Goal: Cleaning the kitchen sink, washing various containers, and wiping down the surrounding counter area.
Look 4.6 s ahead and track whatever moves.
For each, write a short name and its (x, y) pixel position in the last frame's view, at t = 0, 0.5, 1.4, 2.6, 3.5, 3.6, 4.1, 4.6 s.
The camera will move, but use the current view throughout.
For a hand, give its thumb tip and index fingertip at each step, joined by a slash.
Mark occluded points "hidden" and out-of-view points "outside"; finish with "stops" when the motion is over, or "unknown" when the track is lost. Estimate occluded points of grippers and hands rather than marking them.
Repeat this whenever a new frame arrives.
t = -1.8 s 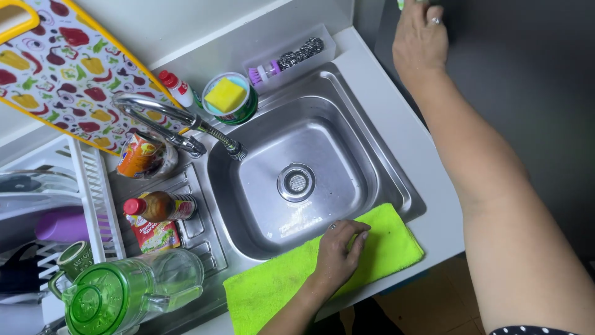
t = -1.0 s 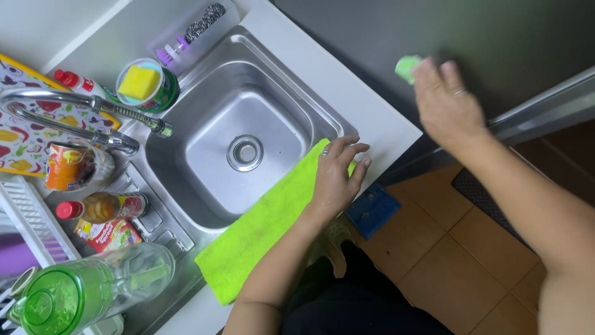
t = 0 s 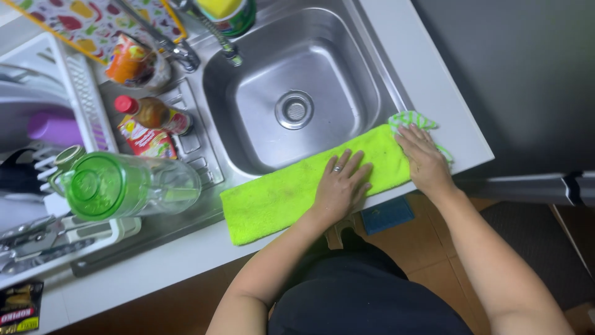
green and white striped cloth: (417, 130) (340, 102) (252, 101) (305, 56) (293, 122) (291, 114) (277, 125) (281, 118)
chrome faucet lever: (188, 56) (188, 56) (184, 47) (201, 52) stops
left hand: (368, 184)/(367, 163) (343, 193)/(345, 179) (188, 28)/(186, 26) (272, 61)/(277, 67) (284, 112)/(273, 106) (280, 109)/(273, 105) (283, 98)/(288, 93) (261, 64)/(268, 79)
right hand: (405, 147)/(396, 136) (339, 97)/(331, 91) (241, 95)/(250, 86) (319, 65)/(306, 55) (295, 117)/(296, 107) (298, 113)/(295, 102) (284, 127)/(272, 124) (276, 111)/(278, 107)

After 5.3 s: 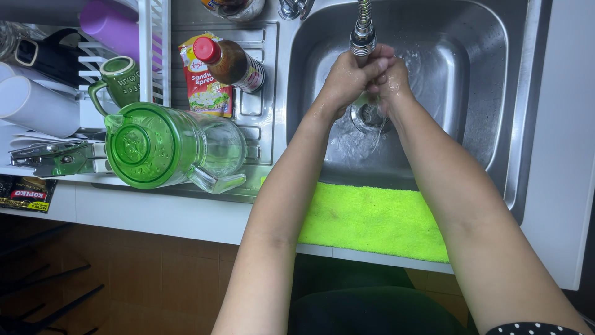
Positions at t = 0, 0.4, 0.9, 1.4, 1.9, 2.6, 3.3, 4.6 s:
green and white striped cloth: (356, 92) (351, 73) (364, 96) (352, 82) (382, 76) (344, 85) (351, 78) (364, 168)
left hand: (386, 66)/(391, 57) (356, 60)/(354, 67) (355, 90)/(359, 70) (375, 93)/(356, 69) (383, 50)/(366, 56) (348, 62)/(331, 48) (351, 63)/(349, 35) (356, 115)/(352, 112)
right hand: (377, 56)/(363, 59) (354, 62)/(351, 53) (374, 75)/(378, 62) (356, 65)/(361, 65) (394, 63)/(388, 66) (349, 89)/(355, 58) (348, 85)/(351, 78) (359, 173)/(352, 166)

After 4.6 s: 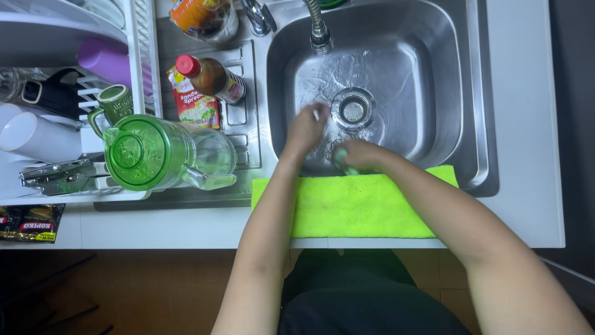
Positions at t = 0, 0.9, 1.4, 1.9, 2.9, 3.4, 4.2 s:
green and white striped cloth: (344, 160) (380, 156) (407, 154) (417, 160) (442, 163) (478, 201) (387, 179)
neon yellow-green towel: (356, 205) (356, 205) (356, 205) (356, 205) (356, 205) (367, 216) (394, 115)
left hand: (328, 109)/(325, 108) (352, 194)/(349, 187) (352, 196)/(349, 190) (353, 197)/(351, 192) (293, 216)/(278, 201) (306, 199)/(298, 194) (303, 113)/(300, 113)
right hand: (339, 165)/(333, 160) (387, 140)/(400, 150) (384, 145)/(402, 149) (414, 160)/(409, 149) (421, 137)/(435, 149) (425, 218)/(428, 202) (469, 89)/(489, 63)

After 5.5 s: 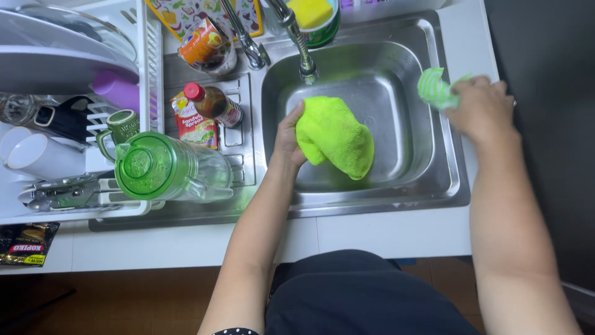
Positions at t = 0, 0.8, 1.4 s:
green and white striped cloth: (440, 89) (427, 65) (427, 65)
neon yellow-green towel: (335, 135) (321, 80) (322, 105)
left hand: (301, 104)/(319, 104) (274, 65)/(280, 64) (314, 122)/(290, 129)
right hand: (448, 113)/(455, 89) (330, 65)/(329, 45) (308, 30)/(296, 0)

